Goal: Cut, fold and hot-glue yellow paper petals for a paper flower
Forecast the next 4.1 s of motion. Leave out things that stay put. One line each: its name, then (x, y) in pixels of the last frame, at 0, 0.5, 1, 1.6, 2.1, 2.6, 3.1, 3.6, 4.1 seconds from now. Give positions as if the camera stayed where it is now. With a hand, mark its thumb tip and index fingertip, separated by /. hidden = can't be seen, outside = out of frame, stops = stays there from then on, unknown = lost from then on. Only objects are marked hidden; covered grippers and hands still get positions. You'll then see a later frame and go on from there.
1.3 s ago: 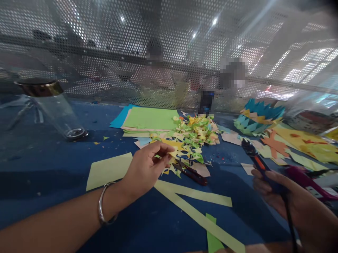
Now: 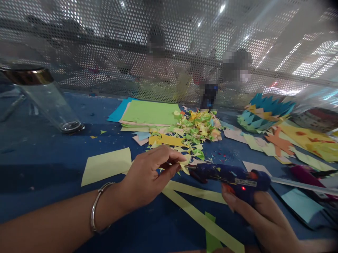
small yellow paper petal: (184, 164) (184, 165) (185, 164) (183, 158) (177, 159) (177, 165) (176, 163) (180, 159) (179, 160)
dark blue hot glue gun: (237, 179) (236, 182) (237, 183) (245, 168) (242, 155) (241, 160) (241, 166) stops
left hand: (177, 165)/(184, 161) (178, 166)/(184, 162) (178, 165)/(184, 163) (180, 162)/(181, 156) (180, 162)/(176, 156) (181, 170)/(178, 163) (179, 164)/(178, 156) (181, 160)/(179, 156) (182, 166)/(180, 156)
right hand: (225, 194)/(223, 199) (223, 196)/(221, 192) (224, 195)/(225, 193) (235, 181)/(248, 203) (240, 157)/(253, 170) (185, 165)/(187, 161) (184, 162)/(183, 164) (186, 162)/(183, 165) (186, 161)/(186, 164)

